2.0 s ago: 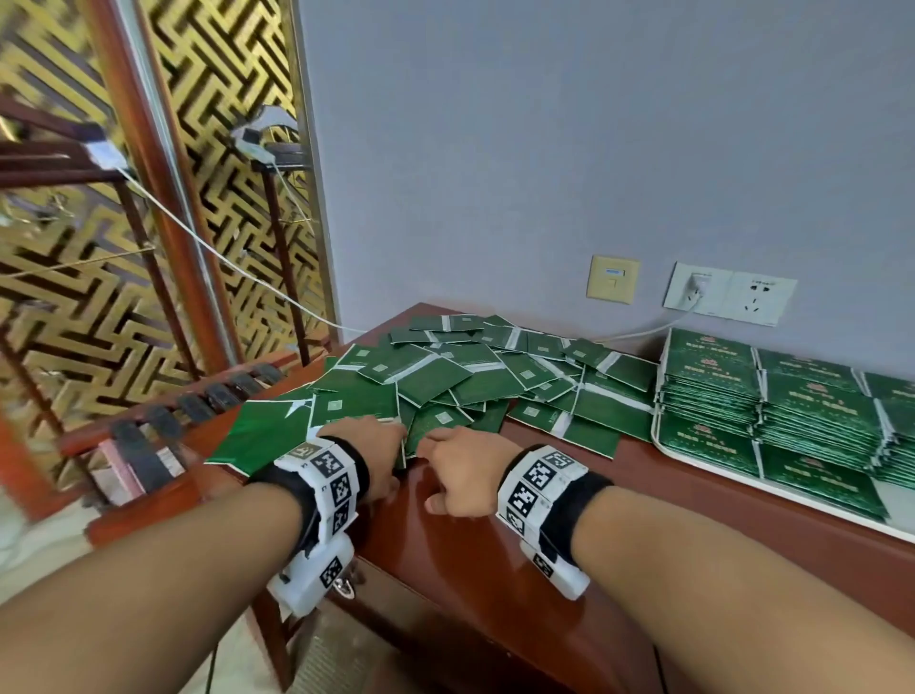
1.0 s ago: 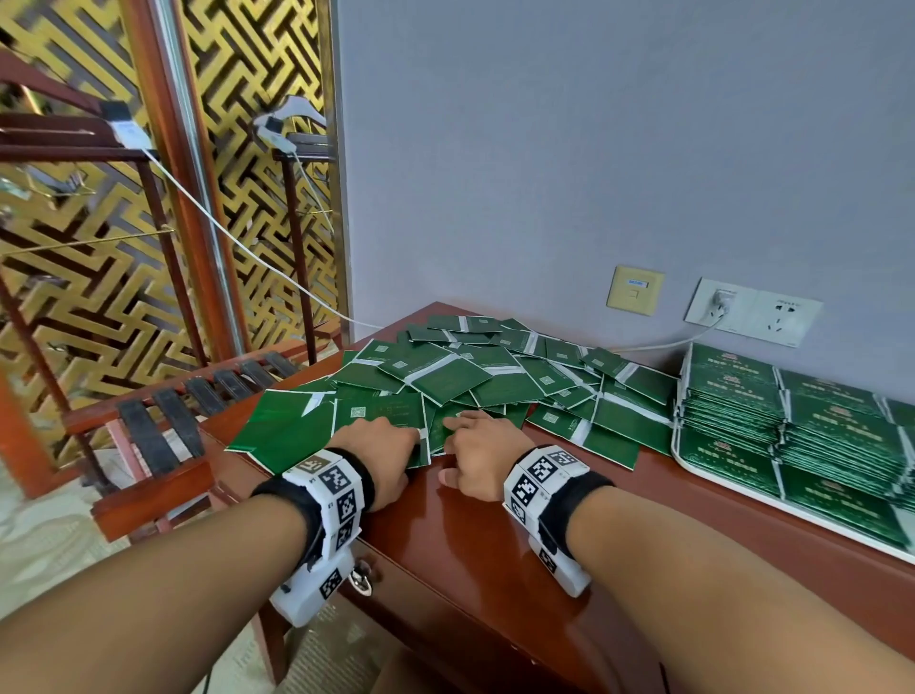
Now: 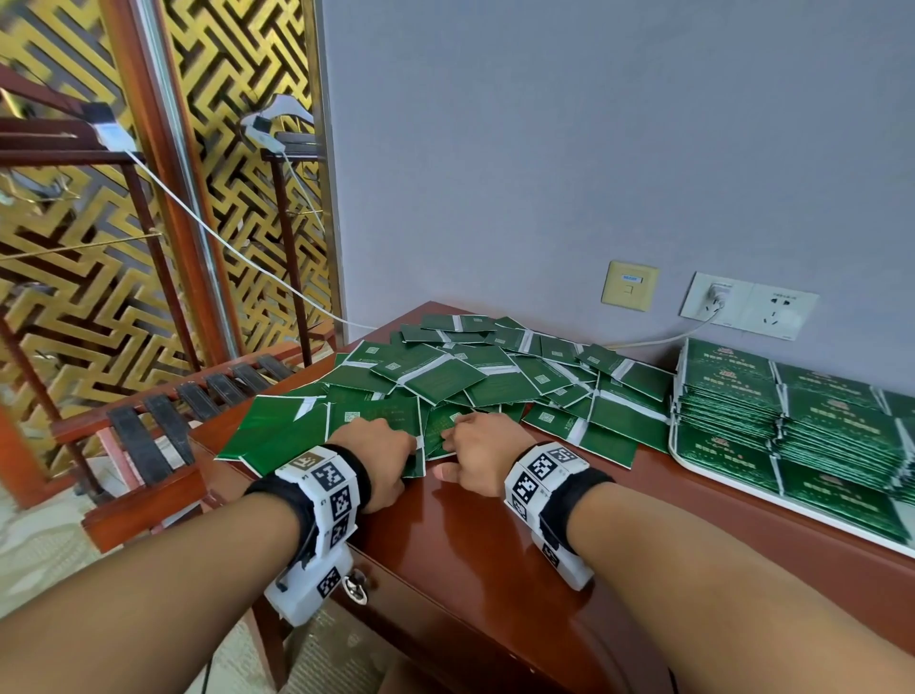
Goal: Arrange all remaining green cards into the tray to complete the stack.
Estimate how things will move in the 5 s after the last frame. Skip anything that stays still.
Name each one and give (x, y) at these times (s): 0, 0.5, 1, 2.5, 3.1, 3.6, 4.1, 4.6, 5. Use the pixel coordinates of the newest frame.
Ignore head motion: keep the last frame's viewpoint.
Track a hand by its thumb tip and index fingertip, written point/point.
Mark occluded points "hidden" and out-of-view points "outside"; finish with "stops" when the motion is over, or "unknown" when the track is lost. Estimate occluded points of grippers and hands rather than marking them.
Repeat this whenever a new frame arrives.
green card with white stripe: (375, 432) (391, 430) (407, 434) (681, 559) (693, 556) (683, 554) (677, 554) (720, 547) (740, 569)
green card with white stripe: (443, 429) (457, 436) (482, 450) (880, 647) (902, 658) (893, 656) (900, 651) (869, 621) (857, 619)
left hand: (398, 480)/(402, 458) (413, 461)/(418, 448) (428, 476)/(435, 458) (770, 651)/(739, 570) (709, 552)/(713, 547) (699, 558)/(708, 509) (696, 554)/(695, 487) (716, 514)/(724, 504) (742, 594)/(736, 543)
right hand: (432, 470)/(464, 457) (497, 448)/(494, 453) (471, 494)/(500, 469) (849, 676)/(854, 596) (864, 621)/(864, 598) (860, 626)/(839, 555) (856, 622)/(842, 562) (864, 581)/(830, 544) (867, 640)/(871, 611)

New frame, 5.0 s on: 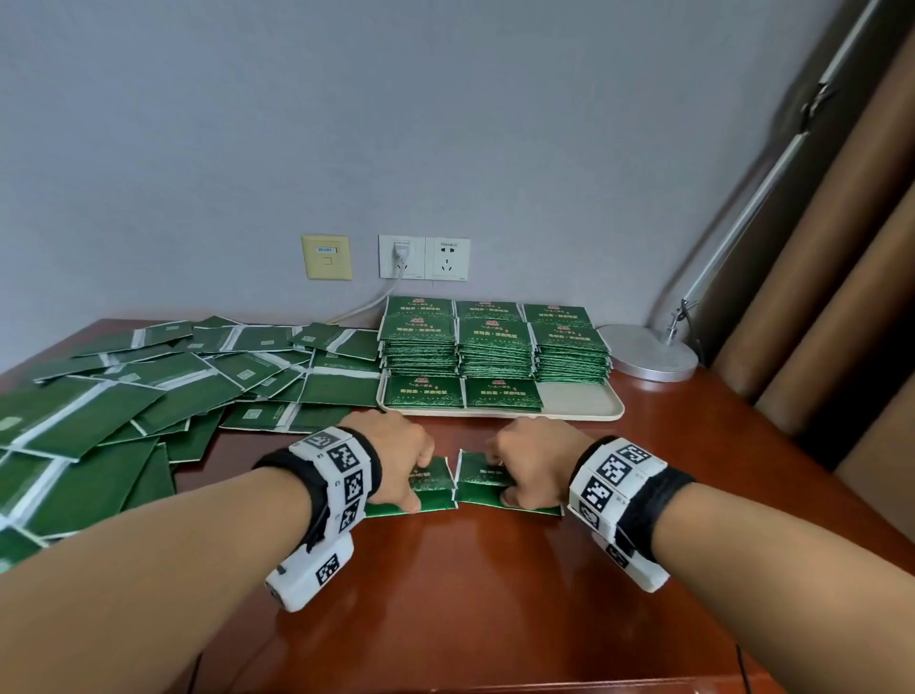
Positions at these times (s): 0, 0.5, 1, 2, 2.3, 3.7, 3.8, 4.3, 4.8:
green card with white stripe: (415, 488) (430, 488) (431, 487) (433, 477) (431, 430) (444, 391) (445, 391) (423, 387) (423, 387)
green card with white stripe: (495, 485) (467, 490) (459, 483) (460, 477) (484, 428) (497, 389) (495, 388) (505, 390) (505, 390)
left hand: (422, 507)/(420, 466) (400, 501)/(415, 468) (403, 506)/(426, 466) (393, 479)/(413, 468) (408, 422)/(427, 418) (458, 405)/(456, 381) (453, 405)/(451, 379) (340, 424)/(330, 403) (222, 474)/(188, 466)
right hand: (502, 498)/(506, 474) (500, 508)/(487, 480) (487, 512)/(485, 487) (491, 494)/(477, 470) (507, 421)/(500, 424) (470, 417)/(488, 379) (466, 414)/(486, 378) (375, 429)/(396, 405) (271, 471)/(292, 439)

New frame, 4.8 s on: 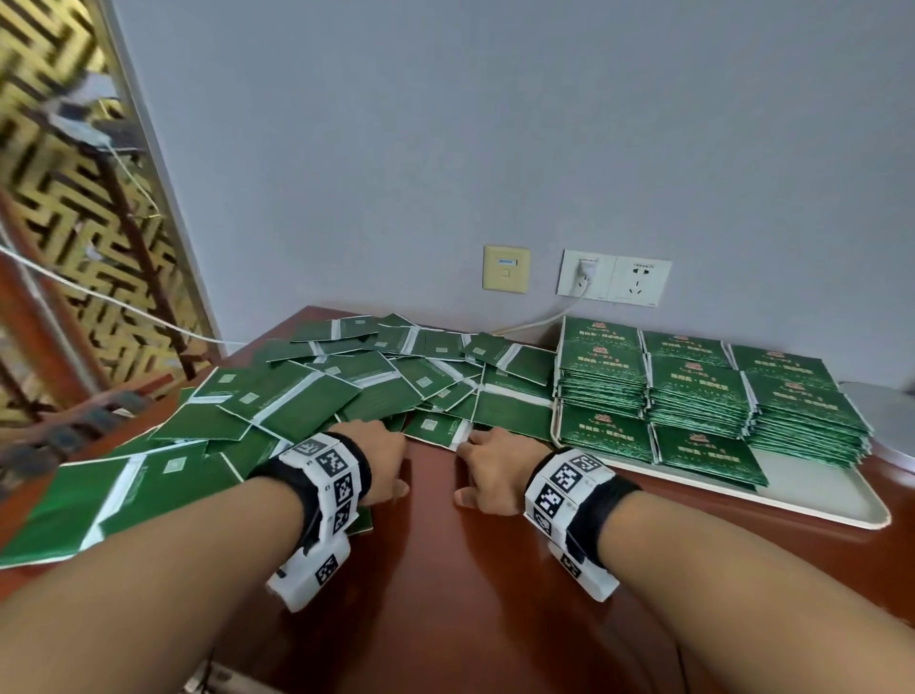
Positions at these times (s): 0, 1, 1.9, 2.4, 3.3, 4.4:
green card with white stripe: (375, 434) (442, 484) (586, 549) (579, 545) (602, 538) (633, 550)
green card with white stripe: (453, 435) (575, 538) (771, 623) (755, 598) (757, 588) (697, 581)
left hand: (409, 488)/(381, 472) (452, 513)/(461, 492) (595, 533)/(619, 506) (588, 537)/(594, 470) (603, 530)/(607, 502) (610, 567)/(602, 524)
right hand: (452, 495)/(468, 463) (536, 514)/(577, 517) (732, 587)/(706, 531) (721, 577)/(697, 502) (729, 570)/(736, 531) (694, 593)/(712, 586)

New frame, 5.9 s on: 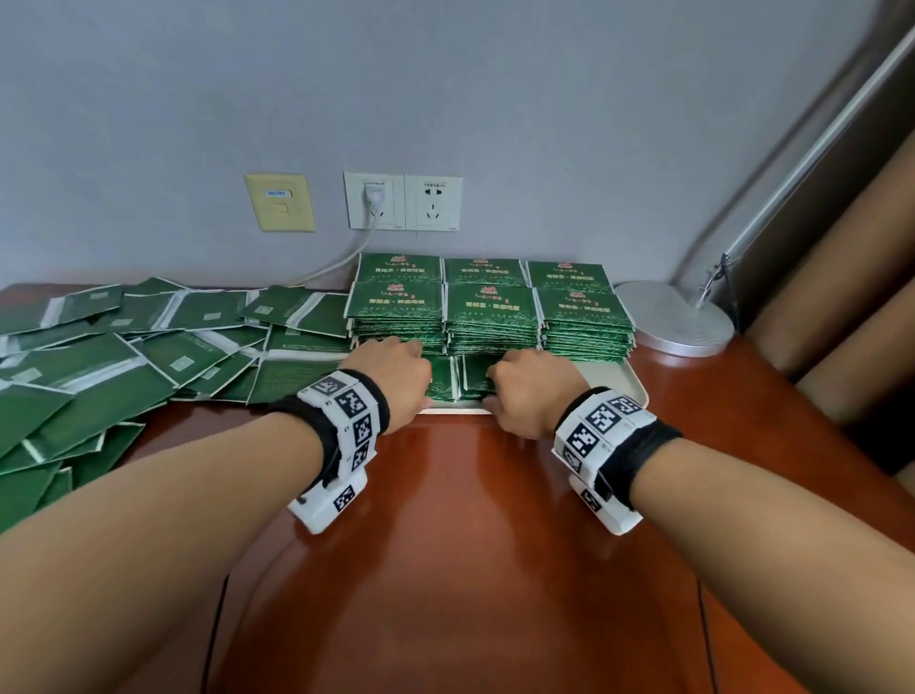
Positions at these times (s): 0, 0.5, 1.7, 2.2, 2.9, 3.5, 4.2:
green card with white stripe: (435, 378) (429, 376) (402, 375) stops
green card with white stripe: (486, 375) (494, 375) (508, 377) stops
green card with white stripe: hidden hidden (215, 383) (203, 450) (321, 553) (347, 520) (355, 497)
green card with white stripe: (300, 366) (300, 366) (290, 369) (287, 481) (485, 533) (494, 521) (488, 499)
left hand: (431, 398)/(415, 379) (428, 406)/(442, 367) (198, 485)/(251, 390) (190, 526)/(220, 470) (329, 556)/(357, 510) (349, 497)/(385, 440) (348, 462)/(350, 450)
right hand: (483, 399)/(501, 390) (469, 432)/(472, 366) (270, 459)/(285, 399) (281, 549)/(293, 479) (456, 570)/(451, 514) (492, 514)/(474, 445) (480, 480)/(489, 444)

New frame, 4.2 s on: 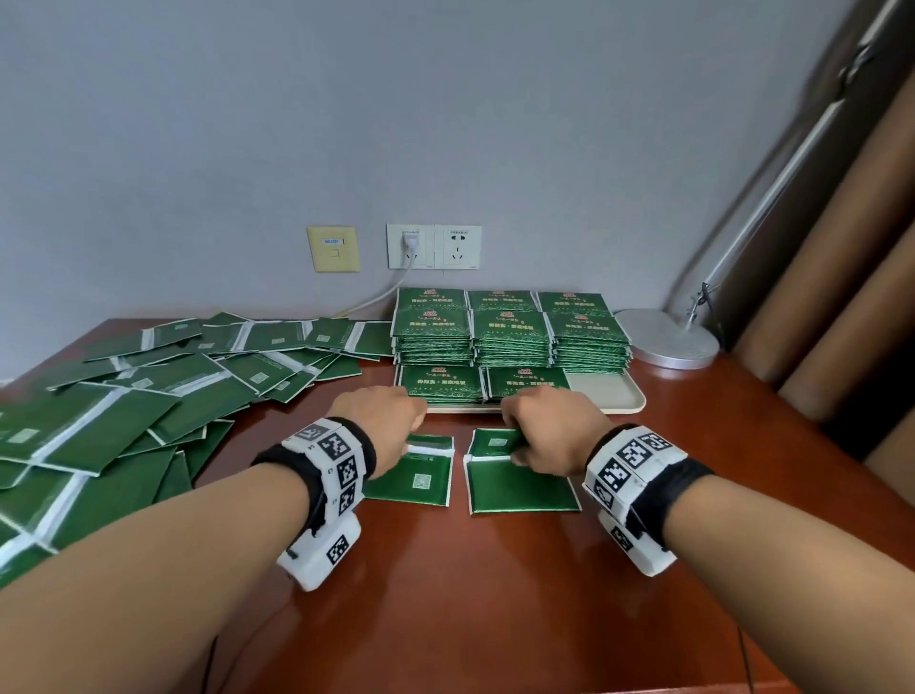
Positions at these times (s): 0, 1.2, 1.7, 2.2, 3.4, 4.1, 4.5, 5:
green card with white stripe: (410, 468) (434, 469) (454, 379) (466, 381) (442, 378) stops
green card with white stripe: (516, 471) (480, 482) (509, 380) (512, 380) (526, 379) stops
green card with white stripe: hidden hidden hidden hidden (262, 366) (279, 384) (301, 461) (320, 521)
green card with white stripe: hidden hidden hidden hidden (308, 367) (323, 390) (370, 464) (413, 498)
left hand: (402, 443)/(406, 432) (409, 479)/(428, 451) (446, 372)/(456, 367) (472, 395)/(473, 372) (272, 424)/(262, 399) (269, 433)/(287, 410) (317, 493)/(321, 460) (340, 543)/(339, 489)
right hand: (509, 455)/(515, 427) (504, 505)/(500, 485) (528, 368)/(519, 365) (507, 388)/(501, 372) (305, 426)/(308, 403) (300, 449)/(306, 408) (347, 484)/(360, 450) (417, 539)/(440, 475)

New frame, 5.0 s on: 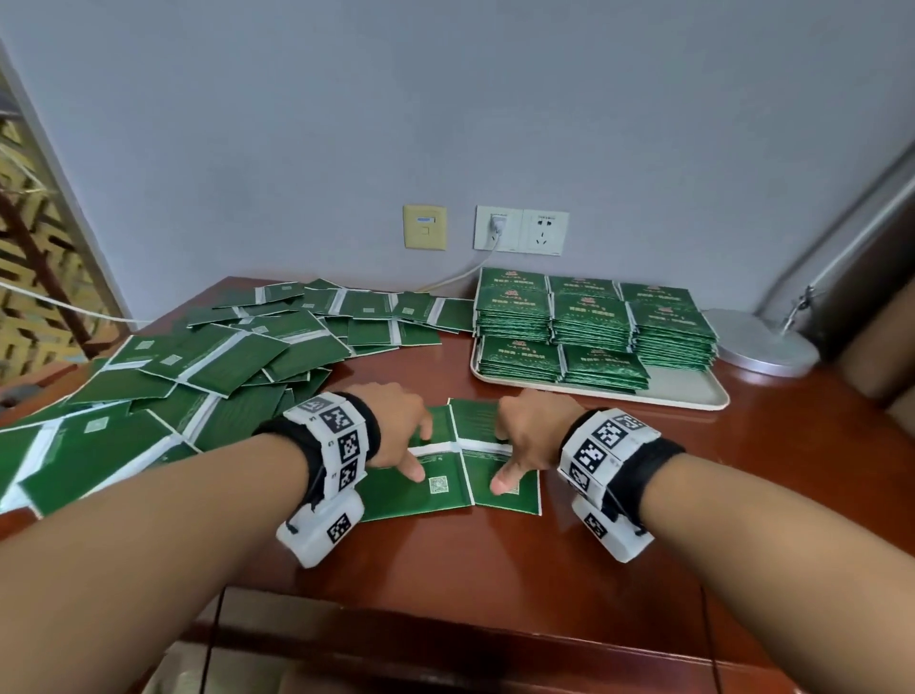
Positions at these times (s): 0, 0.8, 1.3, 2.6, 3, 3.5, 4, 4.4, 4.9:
green card with white stripe: (410, 461) (483, 466) (484, 459) (514, 458) (513, 459) (529, 412) (540, 345) (540, 357) (541, 354)
green card with white stripe: (495, 454) (607, 485) (610, 482) (563, 483) (567, 462) (572, 438) (592, 353) (584, 359) (583, 357)
left hand: (425, 483)/(424, 439) (482, 455)/(503, 420) (493, 456)/(487, 404) (488, 471)/(518, 433) (470, 456)/(521, 437) (511, 404)/(511, 406) (528, 333)/(531, 330) (552, 371)/(547, 347) (544, 373)/(548, 342)
right hand: (495, 492)/(522, 436) (614, 484)/(614, 442) (608, 481)/(589, 429) (587, 510)/(589, 486) (590, 492)/(564, 459) (592, 442)/(583, 433) (612, 341)/(598, 339) (583, 369)/(578, 357) (577, 368)/(574, 345)

